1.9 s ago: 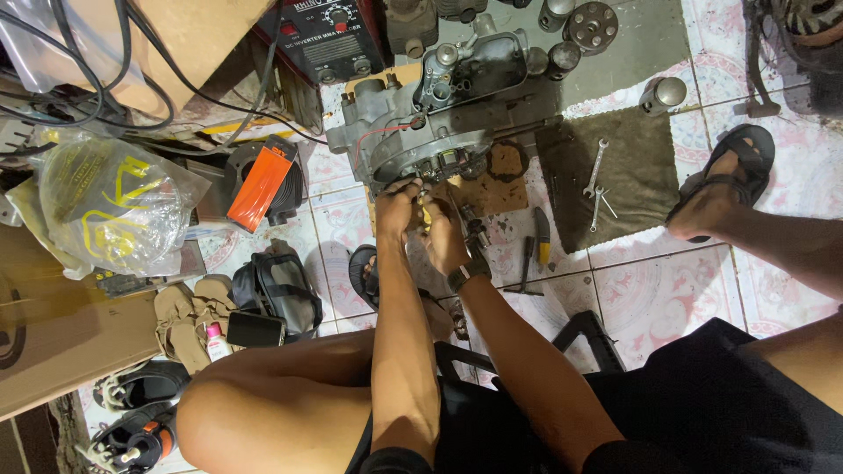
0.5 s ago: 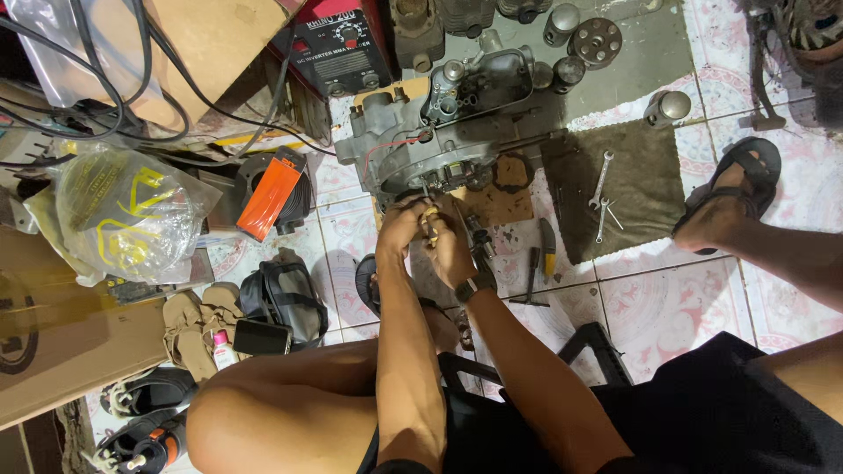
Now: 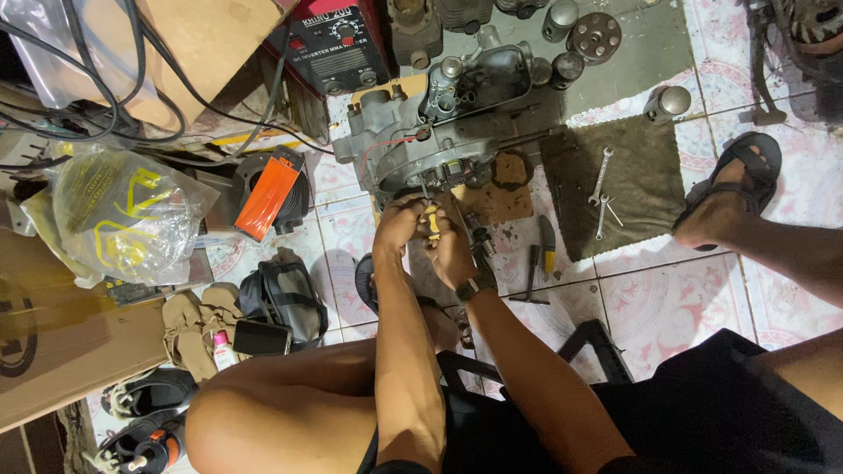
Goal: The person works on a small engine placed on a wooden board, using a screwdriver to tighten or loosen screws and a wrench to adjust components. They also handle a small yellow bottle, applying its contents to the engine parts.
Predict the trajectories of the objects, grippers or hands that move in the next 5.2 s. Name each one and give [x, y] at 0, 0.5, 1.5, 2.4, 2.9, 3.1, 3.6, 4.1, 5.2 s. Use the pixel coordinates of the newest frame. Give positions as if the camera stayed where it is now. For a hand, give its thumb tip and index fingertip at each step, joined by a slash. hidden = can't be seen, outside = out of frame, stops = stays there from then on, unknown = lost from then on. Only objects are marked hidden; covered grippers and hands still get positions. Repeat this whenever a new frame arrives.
left hand: [427, 198]/[430, 197] [422, 191]/[430, 194] [429, 192]/[431, 195] [426, 193]/[426, 195] [426, 192]/[425, 198] [425, 191]/[425, 194] [427, 189]/[427, 193] [405, 199]/[391, 197] [382, 184]/[378, 168]

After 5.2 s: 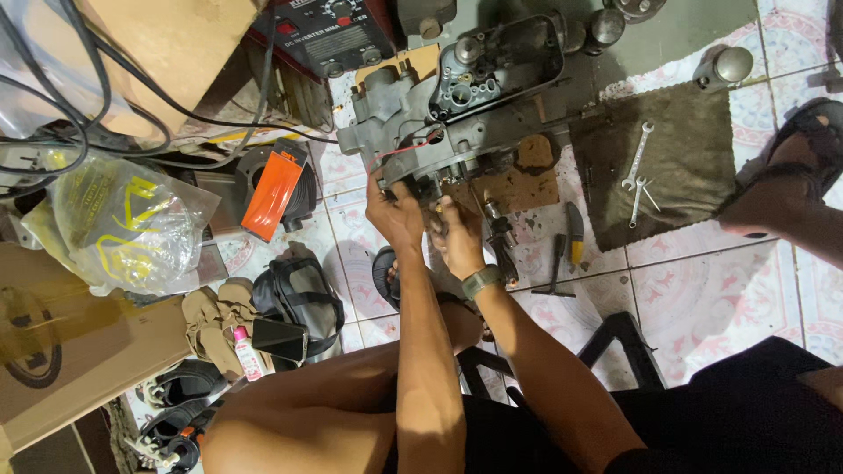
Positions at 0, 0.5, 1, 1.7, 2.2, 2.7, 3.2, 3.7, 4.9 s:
yellow and black handled screwdriver: [440, 208] [447, 205] [442, 211] [447, 203] [450, 203] [449, 204] [450, 198] [454, 197] [510, 228]
left hand: [392, 183]/[387, 165] [391, 184]/[387, 166] [391, 186]/[388, 167] [390, 181]/[386, 164] [390, 182]/[385, 165] [389, 179]/[386, 162] [387, 176]/[389, 167] [387, 186]/[381, 167] [512, 229]/[516, 240]
right hand: [445, 197]/[431, 209] [438, 200]/[446, 205] [448, 194]/[433, 207] [446, 198]/[442, 204] [442, 197]/[447, 202] [443, 195]/[445, 195] [446, 196]/[437, 210] [445, 191]/[443, 205] [505, 234]/[511, 228]

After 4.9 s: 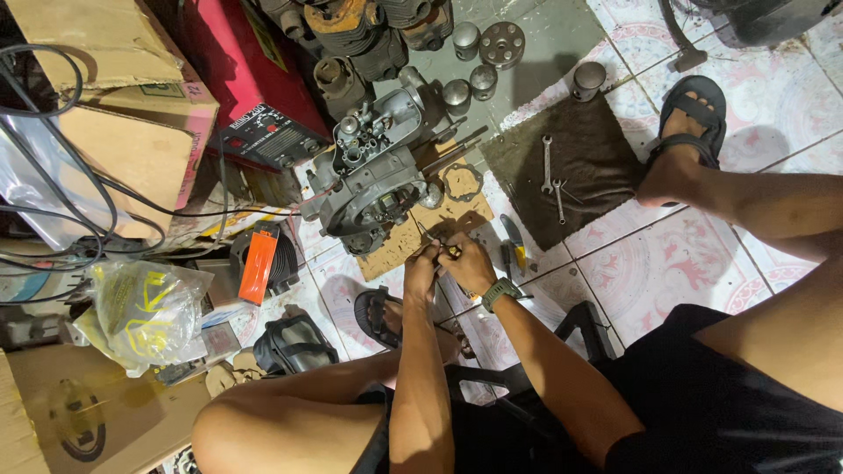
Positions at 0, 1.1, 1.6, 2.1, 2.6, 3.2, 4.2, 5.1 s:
yellow and black handled screwdriver: [445, 246] [453, 241] [454, 241] [450, 239] [460, 236] [466, 229] [543, 202] [540, 198]
left hand: [435, 244]/[443, 252] [434, 243]/[438, 238] [433, 242]/[437, 237] [423, 224]/[428, 222] [435, 218]/[440, 218] [460, 218]/[465, 218] [522, 200]/[517, 202] [531, 176]/[525, 172]
right hand: [440, 252]/[448, 247] [449, 247]/[453, 236] [450, 246]/[454, 236] [446, 247]/[453, 235] [456, 241]/[461, 232] [463, 228]/[463, 235] [544, 206]/[535, 208] [538, 202]/[539, 197]

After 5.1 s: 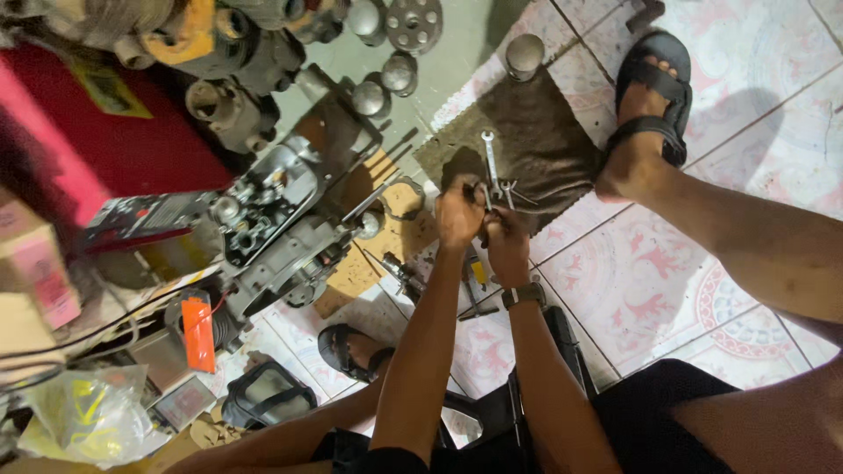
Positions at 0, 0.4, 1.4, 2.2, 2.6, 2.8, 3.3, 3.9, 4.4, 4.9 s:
yellow and black handled screwdriver: [490, 213] [435, 233] [341, 284] [127, 230] [162, 246] [162, 252] [177, 251] [166, 255] [177, 252] [188, 240]
left hand: [477, 190]/[470, 184] [388, 234]/[382, 222] [325, 310]/[322, 301] [197, 252]/[169, 226] [225, 254]/[205, 231] [231, 253]/[210, 230] [228, 253]/[210, 233] [226, 252]/[219, 241] [224, 248]/[225, 240] [221, 250]/[218, 237]
right hand: [489, 218]/[490, 211] [431, 243]/[437, 223] [343, 301]/[336, 263] [158, 244]/[86, 210] [179, 258]/[128, 230] [176, 263]/[134, 239] [196, 267]/[144, 239] [183, 268]/[144, 238] [192, 265]/[174, 237] [199, 257]/[194, 236]

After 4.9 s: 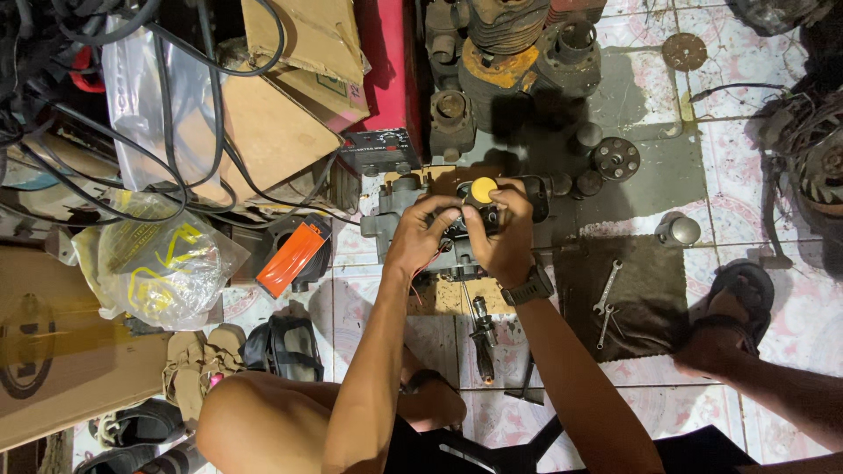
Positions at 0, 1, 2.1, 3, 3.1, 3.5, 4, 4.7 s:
yellow and black handled screwdriver: [479, 195] [467, 195] [472, 194] [472, 192] [474, 194] [477, 194] [463, 200] [463, 210]
right hand: [468, 209]/[495, 196] [474, 212]/[476, 185] [483, 208]/[482, 185] [476, 210]/[490, 185] [471, 208]/[487, 193] [465, 211]/[464, 183] [451, 217]/[449, 193] [455, 217]/[444, 200]

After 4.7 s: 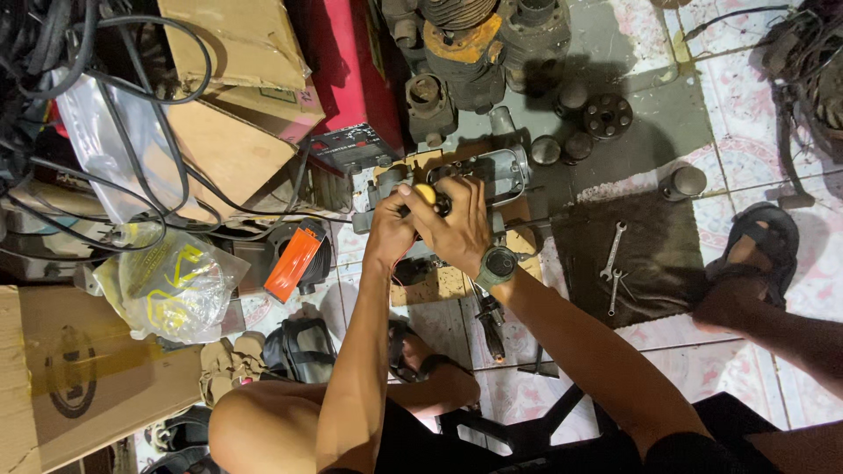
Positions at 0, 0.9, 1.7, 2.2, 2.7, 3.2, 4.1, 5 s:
yellow and black handled screwdriver: [423, 198] [433, 191] [422, 191] [426, 185] [433, 181] [425, 186] [429, 183] [427, 191]
right hand: [419, 205]/[399, 191] [417, 198]/[427, 166] [415, 201]/[428, 184] [419, 202]/[432, 174] [429, 202]/[438, 183] [423, 201]/[422, 184] [428, 200]/[432, 181] [419, 204]/[435, 182]

